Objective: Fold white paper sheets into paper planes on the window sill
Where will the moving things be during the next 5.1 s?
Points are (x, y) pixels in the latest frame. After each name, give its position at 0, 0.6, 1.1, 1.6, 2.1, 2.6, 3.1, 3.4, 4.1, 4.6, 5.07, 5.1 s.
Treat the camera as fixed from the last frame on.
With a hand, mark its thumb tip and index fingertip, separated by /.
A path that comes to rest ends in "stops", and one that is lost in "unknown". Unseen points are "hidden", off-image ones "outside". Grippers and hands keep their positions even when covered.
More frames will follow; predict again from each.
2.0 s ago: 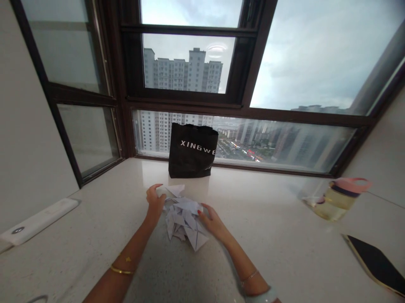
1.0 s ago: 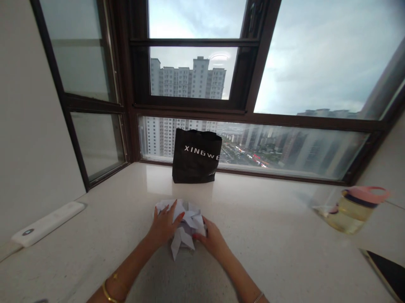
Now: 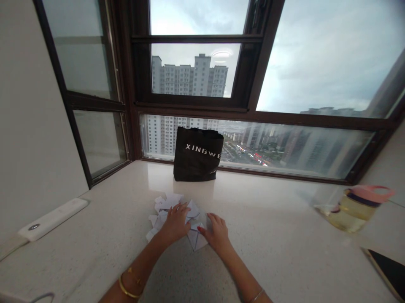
folded white paper square: (197, 237) (198, 236) (196, 235) (197, 221) (201, 216) (205, 218) (199, 219) (201, 218) (201, 219) (212, 210) (217, 208) (217, 208)
left hand: (187, 223)/(191, 210) (195, 220)/(195, 218) (196, 220)/(194, 224) (192, 212)/(193, 212) (195, 214)/(194, 207) (196, 217)/(199, 218) (190, 211)/(191, 201) (191, 218)/(197, 212) (200, 222)/(201, 215) (202, 235)/(210, 236) (205, 244)/(214, 245) (205, 243)/(213, 243)
right hand: (201, 229)/(204, 216) (201, 225)/(204, 218) (197, 224)/(200, 224) (203, 217)/(204, 221) (207, 213)/(205, 217) (214, 209)/(208, 216) (206, 218)/(202, 214) (208, 218)/(206, 208) (205, 219)/(200, 215) (215, 213)/(214, 214) (219, 213)/(219, 214) (219, 213)/(219, 213)

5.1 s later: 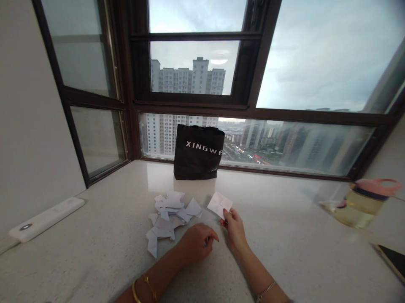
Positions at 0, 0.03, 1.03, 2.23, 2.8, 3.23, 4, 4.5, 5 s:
folded white paper square: (220, 205) (220, 205) (214, 208) (214, 208) (213, 207) (218, 205) (210, 209) (201, 215) (211, 207)
folded white paper square: (193, 207) (193, 207) (193, 208) (192, 204) (193, 205) (193, 200) (203, 206) (197, 224) hidden
left hand: (209, 243)/(218, 244) (208, 241)/(217, 241) (202, 231)/(209, 226) (195, 221)/(195, 209) (189, 208)/(190, 201) (186, 205)/(180, 190) (192, 224)/(205, 223) (189, 204)/(188, 197) (189, 205)/(189, 199)
right hand: (222, 210)/(222, 211) (222, 210)/(222, 211) (217, 211)/(217, 210) (217, 210)/(217, 207) (215, 211)/(220, 206) (219, 209)/(218, 208) (212, 213)/(208, 209) (206, 221)/(198, 213) (215, 211)/(209, 203)

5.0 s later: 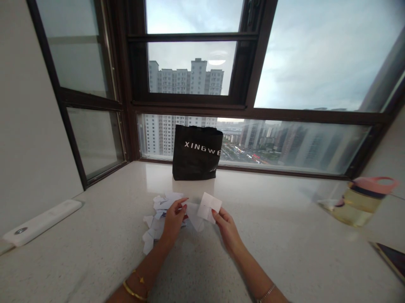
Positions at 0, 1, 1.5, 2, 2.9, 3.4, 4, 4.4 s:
folded white paper square: (209, 208) (204, 217) (222, 204) (215, 208) (213, 209) stops
left hand: (188, 206)/(188, 200) (164, 193)/(167, 190) (177, 208)/(173, 213) (176, 213)/(178, 209) (166, 193)/(163, 189) (157, 200)/(159, 189) (184, 224)/(181, 212) (180, 223)/(181, 211)
right hand: (214, 212)/(208, 203) (210, 215)/(206, 213) (224, 208)/(222, 210) (219, 211)/(216, 211) (217, 211)/(214, 210) stops

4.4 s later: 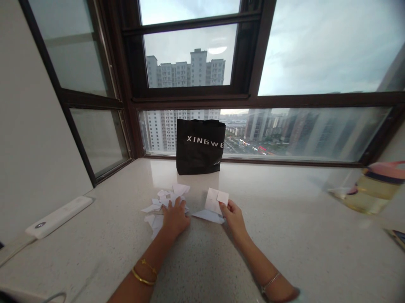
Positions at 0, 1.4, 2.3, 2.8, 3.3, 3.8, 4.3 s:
folded white paper square: (216, 201) (217, 202) (218, 196) (206, 207) stops
left hand: (186, 216)/(186, 204) (189, 204)/(193, 200) (193, 200)/(189, 190) (195, 199)/(198, 197) (198, 200)/(200, 197) (195, 200)/(195, 196) (195, 199)/(195, 194)
right hand: (220, 203)/(218, 204) (218, 202)/(213, 199) (220, 201)/(216, 204) (206, 214)/(212, 201) unknown

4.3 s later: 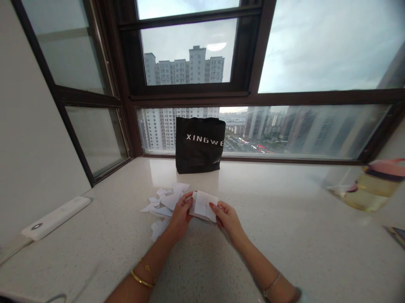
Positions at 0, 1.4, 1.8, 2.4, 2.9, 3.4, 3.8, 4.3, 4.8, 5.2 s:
folded white paper square: (205, 206) (205, 207) (208, 200) stops
left hand: (195, 198)/(195, 193) (203, 204)/(201, 194) (196, 198)/(197, 190) unknown
right hand: (211, 204)/(214, 213) (210, 205)/(212, 211) (214, 204)/(218, 212) (220, 200)/(222, 207) stops

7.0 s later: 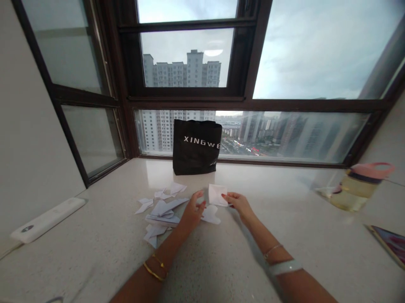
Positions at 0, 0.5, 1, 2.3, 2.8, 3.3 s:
folded white paper square: (218, 195) (241, 196) stops
white paper plane: (210, 215) (210, 215) (206, 217) (207, 214) (203, 227) (203, 227)
white paper plane: (171, 205) (171, 205) (178, 202) (188, 194) (207, 199) (208, 199)
left hand: (205, 204)/(204, 194) (193, 206)/(198, 203) (178, 206)/(173, 201) (189, 197)/(189, 193) (175, 195)/(173, 197) (170, 189)/(167, 179)
right hand: (223, 195)/(224, 200) (247, 195)/(253, 188) (210, 215)/(212, 211) (211, 203)/(210, 195) (214, 199)/(219, 207) (215, 198)/(220, 208)

